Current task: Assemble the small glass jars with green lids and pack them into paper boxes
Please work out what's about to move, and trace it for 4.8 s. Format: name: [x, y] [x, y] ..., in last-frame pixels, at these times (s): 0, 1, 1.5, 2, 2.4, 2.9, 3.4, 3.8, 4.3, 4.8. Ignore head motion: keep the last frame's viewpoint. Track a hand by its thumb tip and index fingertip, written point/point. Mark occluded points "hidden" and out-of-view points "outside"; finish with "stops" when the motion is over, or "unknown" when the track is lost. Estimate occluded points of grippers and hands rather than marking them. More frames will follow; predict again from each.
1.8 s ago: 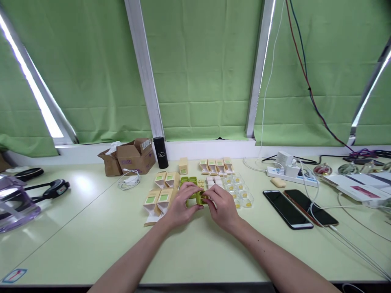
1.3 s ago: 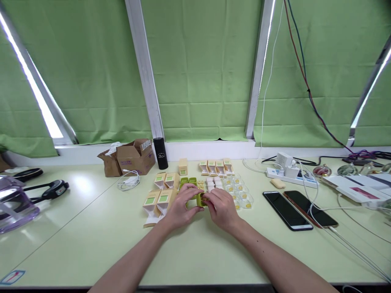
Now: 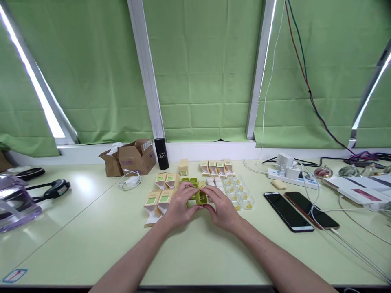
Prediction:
green square lid: [202, 198] [208, 192] [205, 193] [206, 195] [206, 194] [205, 194] [206, 194] [207, 193] stops
left hand: [203, 206]/[203, 191] [205, 188]/[204, 195] [203, 194]/[202, 201] [204, 194]/[201, 201] [204, 194]/[201, 201] [204, 193]/[201, 200] [203, 192]/[201, 200] [202, 191]/[200, 198] [200, 189]/[199, 196] [203, 198]/[202, 183]
right hand: [207, 204]/[199, 189] [211, 198]/[209, 186] [210, 200]/[205, 187] [209, 201]/[205, 189] [210, 201]/[205, 189] [210, 200]/[205, 189] [210, 200]/[205, 188] [210, 200]/[206, 187] [211, 198]/[207, 186] [212, 198]/[207, 182]

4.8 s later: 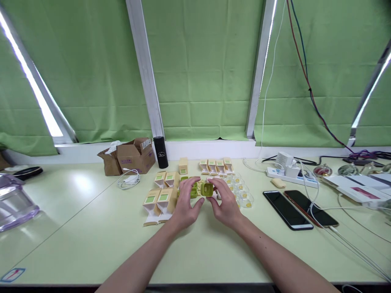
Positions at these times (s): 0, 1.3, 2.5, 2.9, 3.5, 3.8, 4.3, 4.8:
green square lid: [207, 190] [205, 190] [205, 190] [206, 187] [205, 192] [206, 194] [203, 189] [197, 185]
small gold ring handle: hidden hidden hidden hidden [204, 193] [205, 194] [196, 190] hidden
left hand: [203, 197]/[201, 181] [200, 196]/[203, 184] [201, 196]/[203, 183] [199, 194]/[202, 181] [204, 199]/[205, 183] [205, 200]/[208, 186] [206, 197]/[202, 185] [203, 192]/[196, 180]
right hand: [211, 196]/[207, 180] [211, 195]/[201, 192] [211, 195]/[202, 192] [211, 191]/[206, 189] [211, 185]/[209, 196] [210, 185]/[209, 197] [216, 181]/[212, 191] [220, 195]/[213, 189]

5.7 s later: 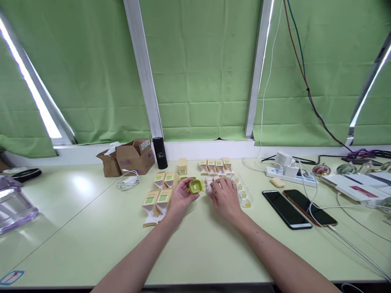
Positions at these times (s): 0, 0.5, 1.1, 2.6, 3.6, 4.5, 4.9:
green square lid: [195, 186] [195, 187] [197, 187] [201, 193] stops
left hand: [200, 195]/[192, 181] [200, 195]/[193, 181] [201, 196]/[195, 182] [204, 201]/[204, 186] [203, 192]/[206, 186] stops
right hand: [213, 192]/[210, 188] [215, 183]/[212, 186] [208, 191]/[210, 185] [205, 193]/[205, 192] [207, 188]/[207, 194] [205, 198]/[201, 190] [205, 198]/[200, 190]

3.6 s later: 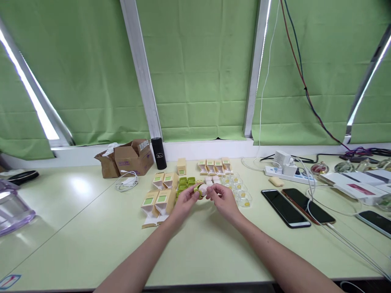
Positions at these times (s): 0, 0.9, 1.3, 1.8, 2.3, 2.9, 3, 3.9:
right hand: [206, 188]/[207, 195] [205, 198]/[200, 190] stops

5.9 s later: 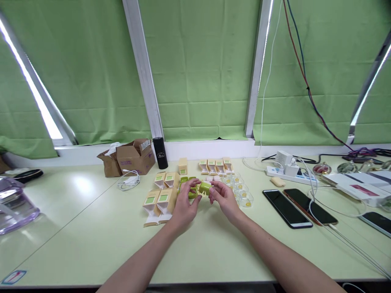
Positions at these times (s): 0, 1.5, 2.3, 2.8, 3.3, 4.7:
green square lid: [205, 189] [197, 187] [193, 188] stops
white square insert: [206, 185] [201, 187] [193, 182] [192, 181] [190, 181] [196, 185]
small clear glass jar: [247, 203] [247, 203] [249, 201] [223, 185] [208, 190] [204, 194]
left hand: [200, 194]/[199, 181] [197, 185]/[202, 191] [188, 179]/[192, 186] [186, 178]/[191, 185] [184, 179]/[190, 185] [192, 182]/[195, 188]
right hand: [209, 188]/[207, 185] [211, 185]/[208, 192] [254, 201]/[249, 200] [224, 187]/[227, 184] [212, 184]/[209, 182] [213, 185]/[207, 185]

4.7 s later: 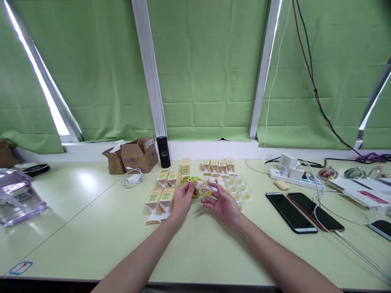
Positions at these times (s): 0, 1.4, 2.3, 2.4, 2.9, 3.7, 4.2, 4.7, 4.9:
green square lid: [195, 186] [205, 192] [207, 188] [207, 188] [207, 189] [210, 188] [206, 190] [205, 194] [208, 200]
small clear glass jar: [208, 194] [207, 196] [208, 192] [208, 192] [208, 191] [212, 189] [209, 190] [208, 195] [209, 205]
left hand: [195, 182]/[198, 188] [205, 189]/[204, 185] [205, 192]/[203, 183] [206, 194]/[203, 183] [208, 195]/[204, 184] [202, 189]/[200, 184] [211, 198]/[204, 182] [209, 203]/[207, 189] [210, 211]/[211, 198]
right hand: [216, 185]/[210, 185] [203, 201]/[207, 188] [206, 194]/[210, 184] [206, 193]/[210, 184] [206, 192]/[209, 186] [216, 186]/[213, 183] [208, 197]/[215, 180] [217, 186]/[219, 177] [219, 179]/[215, 178]

